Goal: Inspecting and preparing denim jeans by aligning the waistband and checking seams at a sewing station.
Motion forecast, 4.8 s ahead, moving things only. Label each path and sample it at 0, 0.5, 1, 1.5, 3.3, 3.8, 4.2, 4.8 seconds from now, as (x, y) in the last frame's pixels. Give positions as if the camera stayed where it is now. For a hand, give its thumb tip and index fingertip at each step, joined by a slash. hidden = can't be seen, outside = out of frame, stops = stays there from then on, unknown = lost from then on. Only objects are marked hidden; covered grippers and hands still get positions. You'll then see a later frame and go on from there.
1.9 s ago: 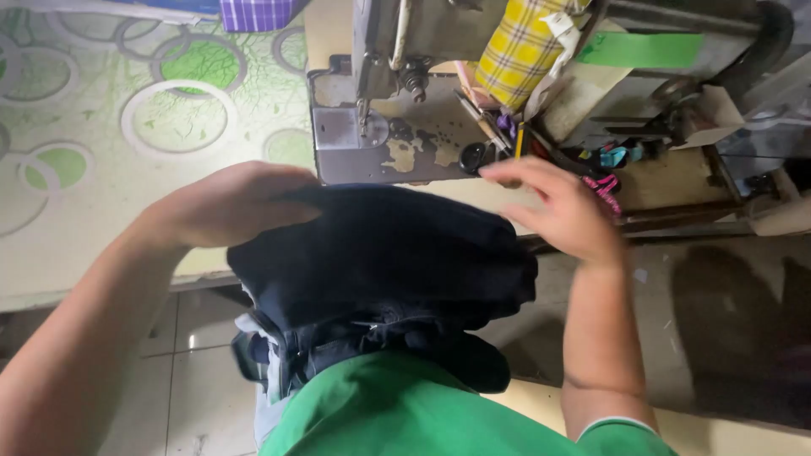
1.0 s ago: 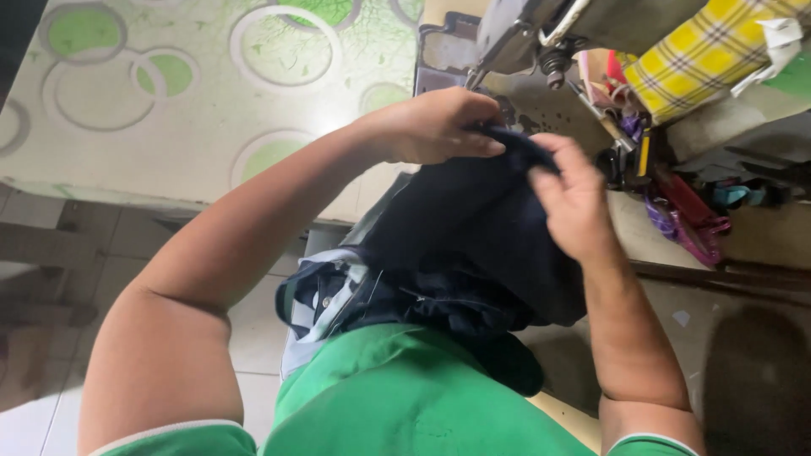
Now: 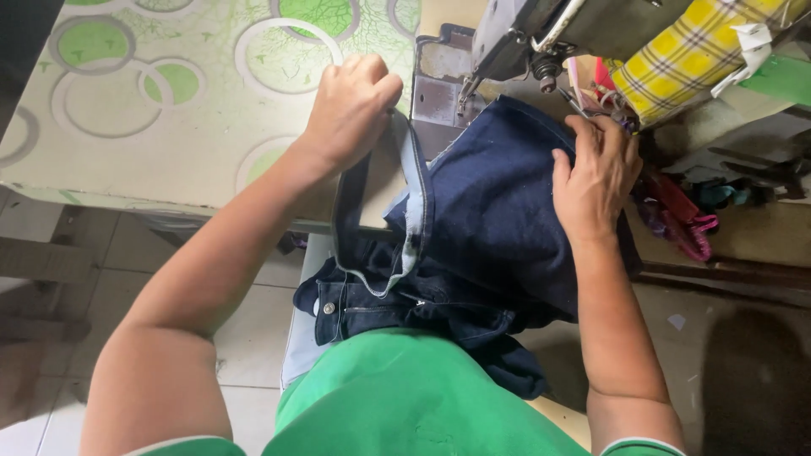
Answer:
denim band loop: (383, 203) (386, 200) (412, 196) (427, 192) (430, 190) (430, 192) (422, 184) (408, 173)
left hand: (367, 99)/(379, 100) (402, 205)/(396, 206) (441, 191)/(443, 179) (452, 186)/(448, 174) (452, 192)/(447, 187) (451, 195)/(450, 186) (449, 175)/(452, 159) (394, 260)/(400, 245)
right hand: (556, 152)/(568, 123) (422, 212)/(434, 201) (448, 184)/(452, 179) (462, 181)/(465, 171) outside outside (463, 201)/(435, 203) (442, 212)/(419, 194)

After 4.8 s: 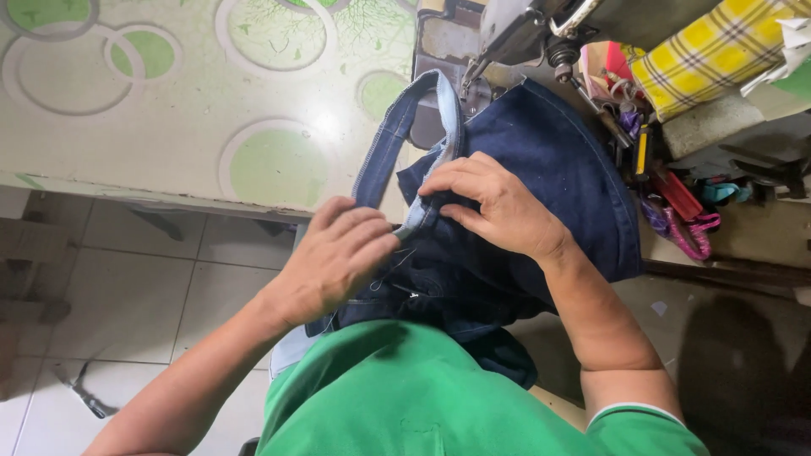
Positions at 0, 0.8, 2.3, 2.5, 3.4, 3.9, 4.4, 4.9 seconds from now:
dark blue denim jeans: (494, 253) (494, 253) (494, 253) (494, 253) (482, 237) (477, 234) (475, 235) (500, 247)
denim band loop: (405, 165) (384, 157) (356, 187) (347, 174) (327, 168) (324, 174) (326, 168) (351, 178)
left hand: (389, 258)/(396, 242) (380, 221)/(400, 188) (335, 241)/(343, 182) (426, 224)/(408, 191) (412, 195)/(392, 183) (384, 220)/(370, 216) (403, 200)/(388, 195) (454, 156)/(462, 151)
right hand: (440, 207)/(417, 189) (421, 180)/(413, 181) (438, 196)/(428, 194) (428, 187)/(421, 180) (544, 117)/(540, 131) (536, 111)/(546, 107) (519, 124)/(533, 98) (469, 177)/(482, 146)

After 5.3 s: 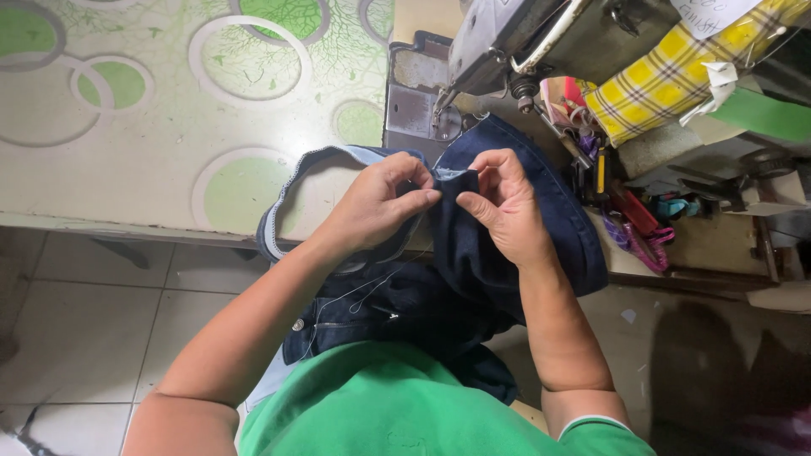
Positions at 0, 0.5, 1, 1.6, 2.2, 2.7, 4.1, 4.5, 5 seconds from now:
dark blue denim jeans: (479, 266) (478, 266) (476, 266) (469, 267) (453, 264) stops
denim band loop: (336, 203) (338, 203) (338, 206) (333, 200) (331, 198) (338, 195) (318, 155) (354, 157) (358, 163)
left hand: (436, 192)/(434, 190) (431, 184)/(426, 193) (434, 184)/(432, 190) (390, 178)/(391, 122) (388, 180)/(392, 121) (391, 198)/(399, 144) (206, 106)/(202, 98) (266, 96)/(255, 56) (288, 168)/(261, 117)
right hand: (456, 194)/(472, 171) (452, 189)/(458, 182) (442, 195)/(452, 179) (418, 179)/(421, 165) (411, 186)/(396, 186) (425, 178)/(414, 175) (442, 157)/(446, 147) (459, 148)/(465, 143) (459, 144)/(464, 141)

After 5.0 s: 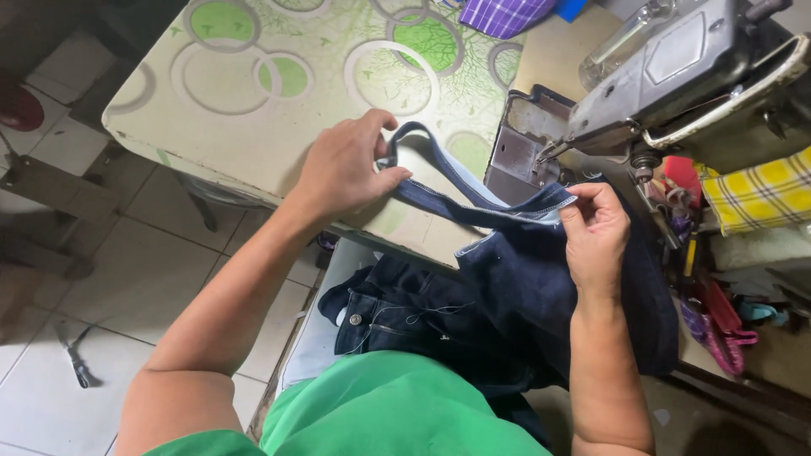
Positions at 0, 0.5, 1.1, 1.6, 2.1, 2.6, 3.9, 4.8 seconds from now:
dark blue denim jeans: (513, 304) (513, 304) (513, 304) (513, 304) (513, 304) (513, 304) (512, 307) (535, 321)
denim band loop: (463, 190) (474, 198) (478, 196) (451, 157) (495, 172) (494, 178) (484, 193) (538, 249)
left hand: (403, 180)/(393, 132) (412, 162)/(398, 121) (414, 161)/(400, 114) (446, 121)/(457, 61) (521, 203)/(546, 165) (530, 195)/(524, 190) (534, 195)/(530, 186) (564, 259)/(581, 247)
right hand: (559, 196)/(565, 194) (560, 197)/(568, 195) (566, 198)/(578, 191) (488, 168)/(494, 139) (539, 182)/(540, 173) (545, 193)/(549, 182) (575, 218)/(574, 201) (551, 272)/(545, 270)

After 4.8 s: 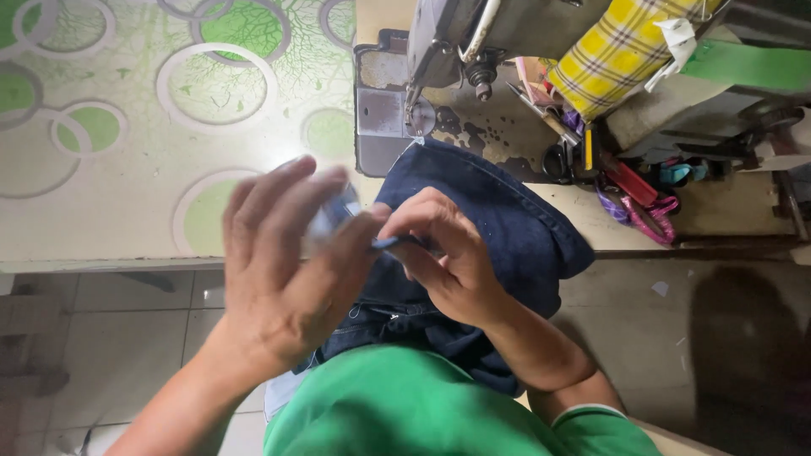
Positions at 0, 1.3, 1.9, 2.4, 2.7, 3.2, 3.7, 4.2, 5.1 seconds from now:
dark blue denim jeans: (456, 279) (456, 279) (422, 269) (421, 272) (422, 271) (431, 274) stops
denim band loop: (355, 225) (458, 232) (450, 226) (448, 226) (448, 225) stops
left hand: (379, 228)/(376, 213) (424, 201)/(432, 199) (407, 163)/(407, 137) (420, 158)/(418, 149) (427, 161)/(428, 152) (423, 172)/(437, 163) (430, 180)/(436, 162) (426, 177)/(432, 162) (423, 175)/(430, 161)
right hand: (392, 240)/(384, 240) (478, 199)/(464, 211) (473, 174)/(460, 178) (472, 172)/(460, 174) (468, 166)/(457, 167) (457, 160)/(450, 160) (450, 159)/(442, 157) (434, 164)/(422, 157) (438, 156)/(433, 151)

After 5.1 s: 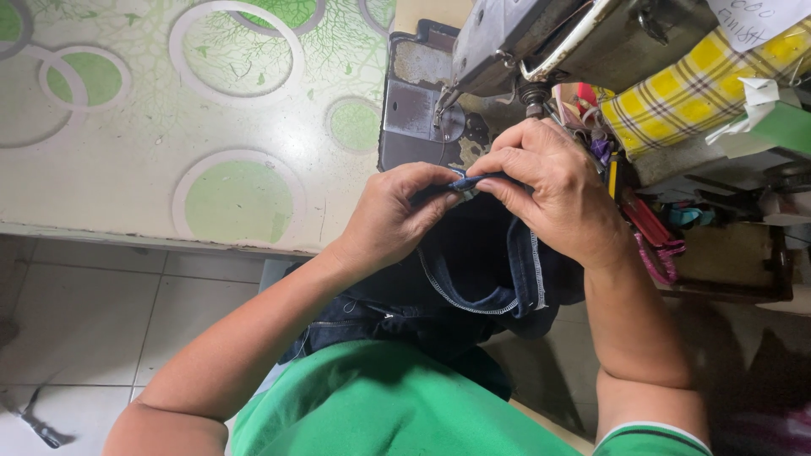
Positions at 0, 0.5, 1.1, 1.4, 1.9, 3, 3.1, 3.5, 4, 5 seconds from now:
dark blue denim jeans: (444, 285) (448, 276) (447, 280) (451, 281) (456, 287) (447, 289) (445, 292) (442, 286) (448, 303) (454, 299)
denim band loop: (479, 244) (485, 236) (503, 233) (522, 219) (508, 218) (505, 189) (498, 192) (492, 193) (499, 220) (457, 236)
left hand: (454, 191)/(463, 177) (449, 186)/(457, 176) (449, 173)/(452, 170) (445, 170)/(450, 167) (446, 169)/(447, 169) (446, 190)/(445, 186) (445, 184)/(446, 177) (423, 177)/(421, 169) (419, 181)/(421, 180) (441, 239)/(421, 256)
right hand: (477, 177)/(472, 170) (532, 187)/(525, 180) (576, 253)/(566, 253) (624, 226)/(633, 179) (589, 241)/(588, 231) (598, 195)/(592, 189) (572, 198)/(554, 182) (573, 198)/(565, 178) (620, 274)/(629, 258) (477, 230)/(483, 222)

